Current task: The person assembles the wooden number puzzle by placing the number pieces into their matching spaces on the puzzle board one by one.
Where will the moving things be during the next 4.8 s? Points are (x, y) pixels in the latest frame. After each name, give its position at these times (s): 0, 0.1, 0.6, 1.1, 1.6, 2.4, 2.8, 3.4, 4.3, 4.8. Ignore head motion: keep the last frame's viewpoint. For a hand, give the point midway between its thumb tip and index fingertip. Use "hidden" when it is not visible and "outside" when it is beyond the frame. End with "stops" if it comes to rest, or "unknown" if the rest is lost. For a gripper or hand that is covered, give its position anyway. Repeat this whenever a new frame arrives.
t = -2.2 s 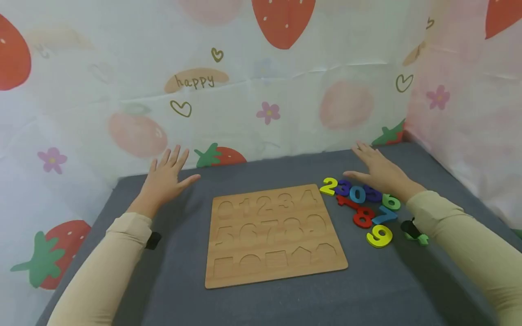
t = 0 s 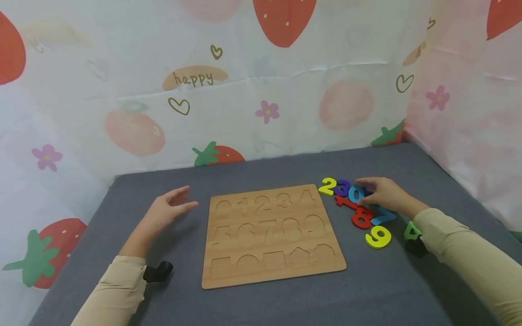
light blue number 0 piece: (356, 194) (356, 194) (356, 195) (356, 194) (355, 191) (294, 191) (270, 194) (242, 200) (223, 208) (222, 211)
left hand: (196, 193) (198, 194) (204, 201) (208, 208) (211, 213) stops
right hand: (345, 190) (345, 190) (345, 192) (344, 193) (342, 188) (287, 188) (265, 192) (237, 197) (220, 205) (218, 207)

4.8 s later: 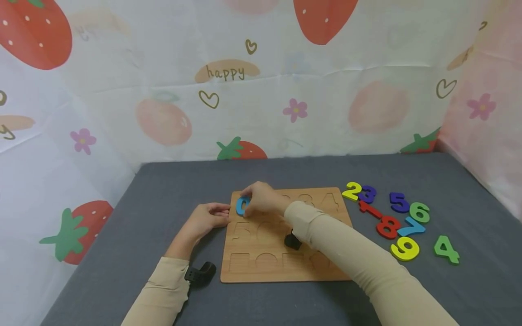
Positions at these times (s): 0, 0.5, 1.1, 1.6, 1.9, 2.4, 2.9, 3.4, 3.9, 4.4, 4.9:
right hand: (240, 202) (240, 202) (255, 187) (293, 183) (313, 183) (335, 188) (352, 195) (360, 204) (353, 205) stops

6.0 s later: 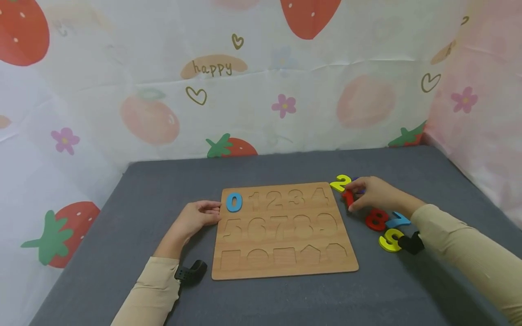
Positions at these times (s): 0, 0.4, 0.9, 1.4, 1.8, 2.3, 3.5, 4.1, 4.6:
red number 1 piece: (348, 198) (323, 192) (287, 194) (265, 194) (258, 195) (256, 199) stops
right hand: (335, 196) (313, 189) (280, 191) (260, 192) (253, 193) (252, 196) (250, 198) (262, 185) (293, 174)

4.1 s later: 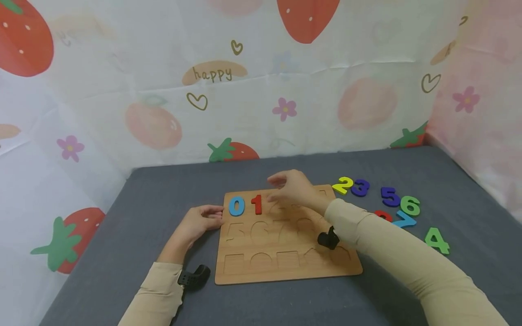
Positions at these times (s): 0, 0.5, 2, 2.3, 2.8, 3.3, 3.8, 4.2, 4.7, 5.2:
yellow number 2 piece: (343, 185) (343, 185) (343, 185) (343, 185) (342, 185) (342, 183) (330, 180) (314, 184) (299, 189) (286, 193)
right hand: (264, 188) (294, 177) (331, 176) (331, 177) (333, 181) (333, 180) (321, 177) (305, 183) (292, 187) (280, 191)

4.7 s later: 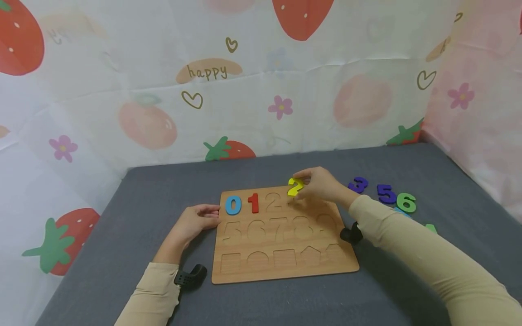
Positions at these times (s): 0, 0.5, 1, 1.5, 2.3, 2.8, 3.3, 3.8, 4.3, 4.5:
yellow number 2 piece: (295, 187) (282, 192) (276, 198) (274, 201) stops
right hand: (288, 185) (276, 190) (270, 195) (268, 197) (267, 198) (277, 187) (300, 176) (314, 173) (323, 171) (328, 171)

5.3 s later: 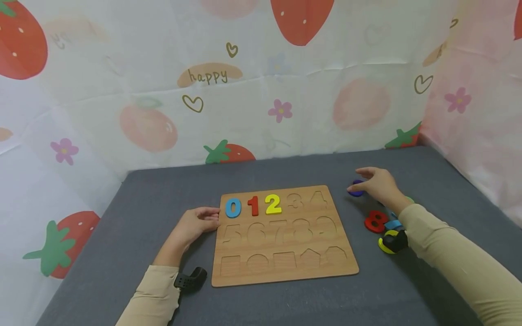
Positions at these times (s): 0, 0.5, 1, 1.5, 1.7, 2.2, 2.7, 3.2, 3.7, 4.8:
purple number 3 piece: (356, 187) (356, 188) (356, 188) (347, 185) (336, 186) (317, 191) (304, 196) (297, 199) stops
right hand: (342, 178) (345, 183) (346, 185) (336, 184) (326, 184) (308, 189) (297, 194) (291, 197) stops

